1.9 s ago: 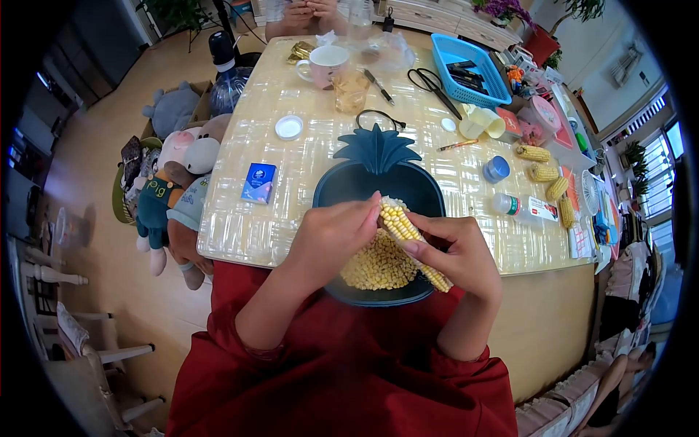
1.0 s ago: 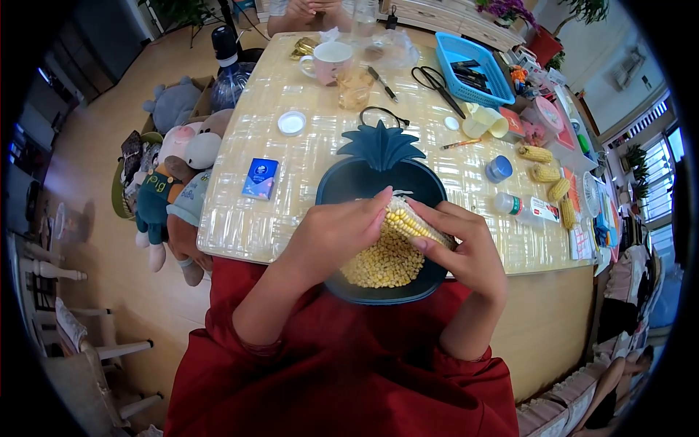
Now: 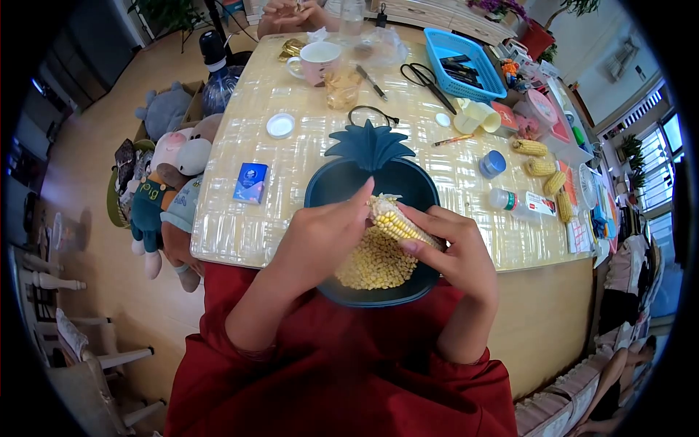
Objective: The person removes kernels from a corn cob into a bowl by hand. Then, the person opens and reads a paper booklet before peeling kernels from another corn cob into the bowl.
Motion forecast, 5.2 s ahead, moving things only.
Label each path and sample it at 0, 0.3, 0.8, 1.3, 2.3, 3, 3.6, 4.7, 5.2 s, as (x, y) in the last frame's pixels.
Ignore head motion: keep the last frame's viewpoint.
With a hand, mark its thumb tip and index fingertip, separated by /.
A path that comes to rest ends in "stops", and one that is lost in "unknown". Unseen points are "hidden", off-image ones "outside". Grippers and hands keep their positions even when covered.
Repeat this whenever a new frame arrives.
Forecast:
left hand: (365, 215)/(376, 185) (370, 226)/(386, 195) (364, 225)/(380, 196) (368, 227)/(385, 197) (368, 229)/(380, 200) (380, 232)/(392, 205) (378, 227)/(387, 205) (372, 224)/(383, 196) (369, 225)/(384, 197)

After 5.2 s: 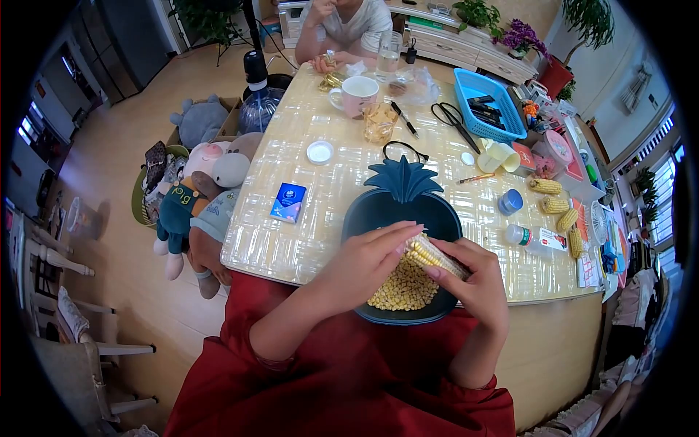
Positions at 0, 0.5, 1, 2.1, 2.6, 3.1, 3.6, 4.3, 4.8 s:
left hand: (404, 248)/(418, 225) (410, 246)/(417, 228) (408, 244)/(418, 230) (407, 246)/(419, 229) (408, 249)/(420, 237) (411, 256)/(426, 238) (411, 257)/(429, 237) (399, 256)/(423, 229) (405, 255)/(418, 234)

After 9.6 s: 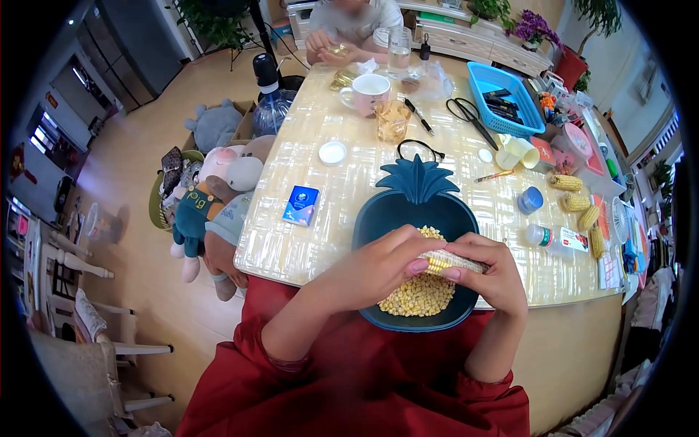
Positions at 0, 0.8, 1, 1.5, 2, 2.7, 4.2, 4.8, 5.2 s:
partly shelled corn cob: (444, 262) (443, 266) (443, 268) (442, 267) (440, 265) (438, 264) (444, 249) stops
left hand: (422, 266)/(442, 243) (426, 279)/(450, 246) (424, 279)/(450, 252) (425, 279)/(449, 252) (420, 277)/(446, 249) (416, 266)/(440, 248) (417, 254)/(437, 226) (421, 260)/(442, 223) (426, 265)/(444, 230)
right hand: (447, 276)/(442, 250) (451, 274)/(444, 255) (454, 276)/(446, 256) (450, 276)/(443, 255) (449, 275)/(443, 254) (443, 276)/(439, 252) (465, 254)/(455, 236) stops

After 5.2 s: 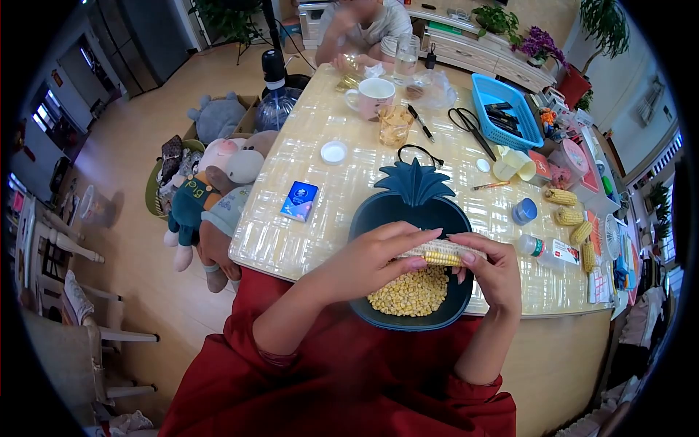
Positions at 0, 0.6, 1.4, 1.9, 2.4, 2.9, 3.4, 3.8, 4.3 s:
left hand: (421, 264)/(440, 231) (413, 262)/(438, 236) (416, 269)/(439, 234) (414, 270)/(438, 238) (423, 281)/(440, 241) (423, 275)/(438, 242) (421, 274)/(434, 243) stops
right hand: (463, 254)/(452, 241) (461, 254)/(452, 241) (464, 252)/(452, 240) (464, 252)/(451, 242) (465, 250)/(449, 243) (457, 266)/(448, 246) (456, 268)/(446, 248) stops

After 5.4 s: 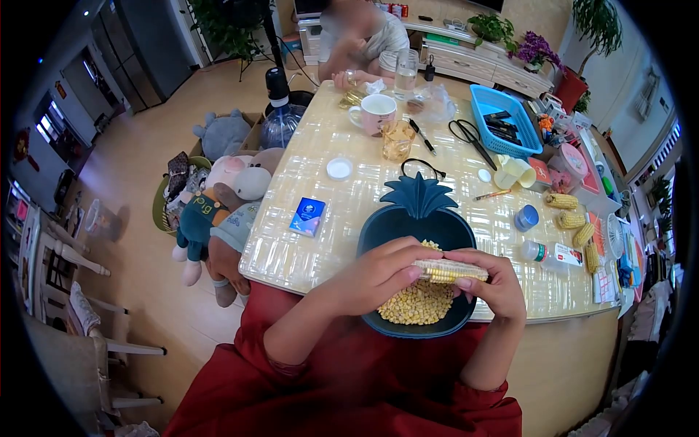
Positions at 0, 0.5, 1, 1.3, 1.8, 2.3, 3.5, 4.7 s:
left hand: (423, 280)/(438, 254) (424, 274)/(436, 252) (419, 272)/(432, 251) (421, 274)/(432, 254) (424, 276)/(432, 254) (422, 277)/(431, 253) (421, 266)/(430, 253) (423, 271)/(426, 249)
right hand: (457, 284)/(448, 258) (452, 282)/(445, 254) (450, 284)/(443, 254) (449, 285)/(442, 255) (449, 285)/(440, 256) (449, 284)/(442, 255) (461, 274)/(449, 241) (466, 267)/(456, 250)

